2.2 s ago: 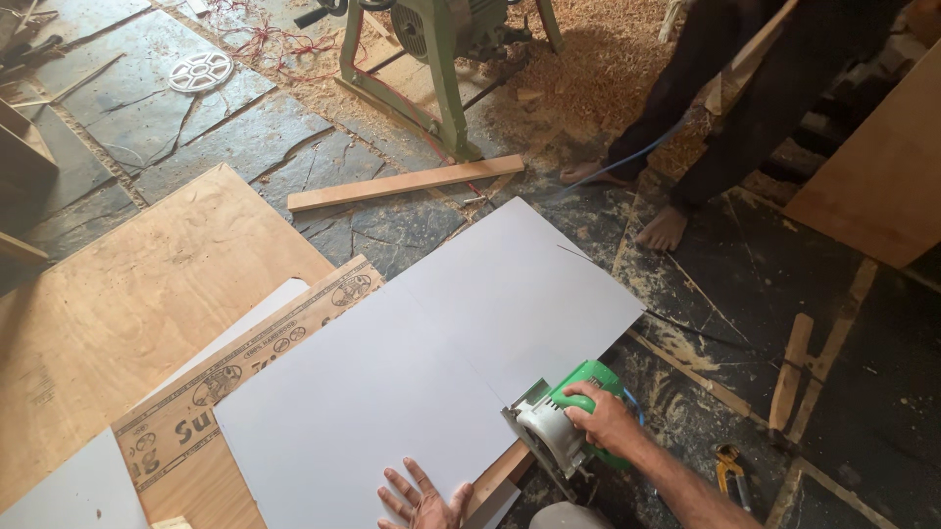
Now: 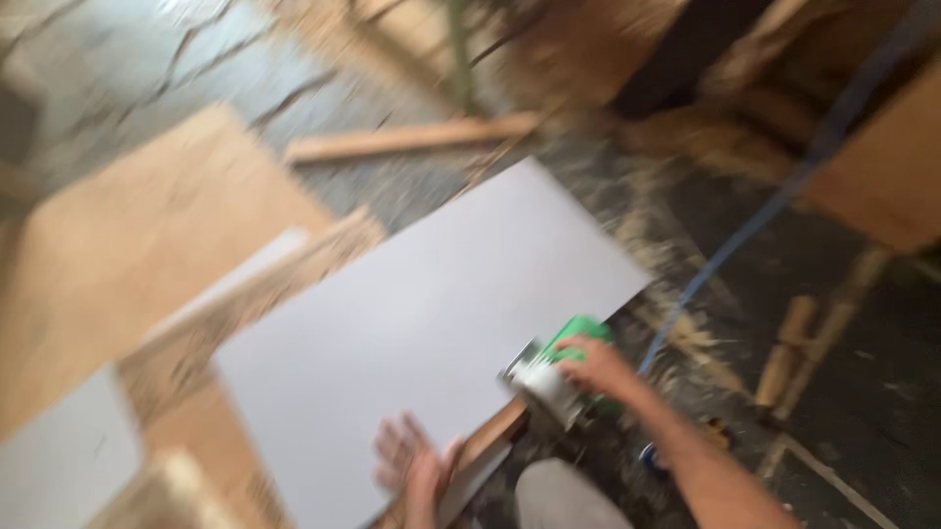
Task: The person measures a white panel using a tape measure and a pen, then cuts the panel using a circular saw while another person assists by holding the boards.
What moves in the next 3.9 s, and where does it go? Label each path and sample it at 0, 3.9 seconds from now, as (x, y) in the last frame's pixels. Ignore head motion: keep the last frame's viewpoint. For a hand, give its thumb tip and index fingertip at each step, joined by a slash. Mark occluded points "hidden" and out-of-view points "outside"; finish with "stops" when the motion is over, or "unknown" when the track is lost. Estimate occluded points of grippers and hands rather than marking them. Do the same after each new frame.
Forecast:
left hand: (464, 450)/(403, 423) (451, 415)/(390, 391)

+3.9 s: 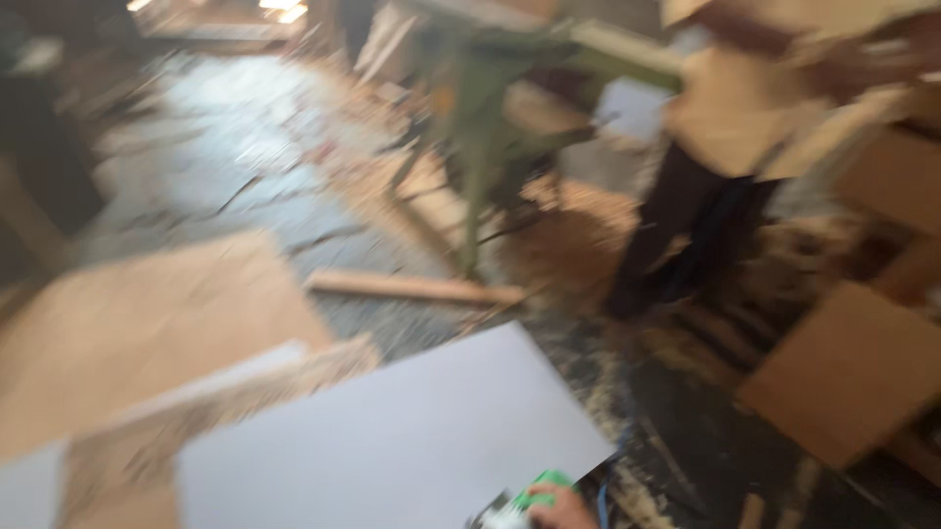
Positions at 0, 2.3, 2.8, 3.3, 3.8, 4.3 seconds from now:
green circular saw: (523, 508) (552, 467) (558, 468) (542, 479) (531, 527) outside
right hand: (528, 504)/(525, 486) (538, 475)/(534, 462) (538, 480)/(536, 471) (546, 469)/(540, 453) (532, 500)/(528, 483) (531, 505)/(527, 486)

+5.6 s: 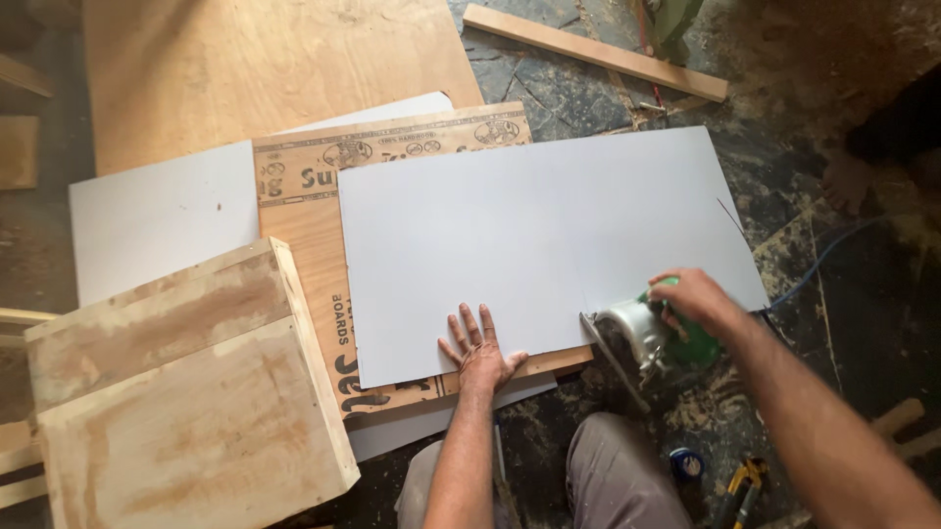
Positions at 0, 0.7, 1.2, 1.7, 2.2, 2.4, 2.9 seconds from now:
green circular saw: (650, 335) (646, 315) (655, 310) (720, 367) (745, 398) (740, 405) (788, 441)
white rectangular panel: (547, 253) (547, 253) (547, 253) (547, 253) (547, 253) (547, 253) (549, 222)
left hand: (528, 359)/(481, 309) (445, 304)/(408, 292) (444, 308)/(410, 294) (423, 313)/(392, 299) (569, 349)/(575, 365) (560, 328)/(561, 345) (545, 238)/(547, 242)
right hand: (655, 293)/(650, 282) (654, 279)/(653, 275) (654, 291)/(656, 287) (745, 371)/(750, 359) (761, 400)/(767, 397) (751, 412)/(759, 410) (793, 441)/(799, 437)

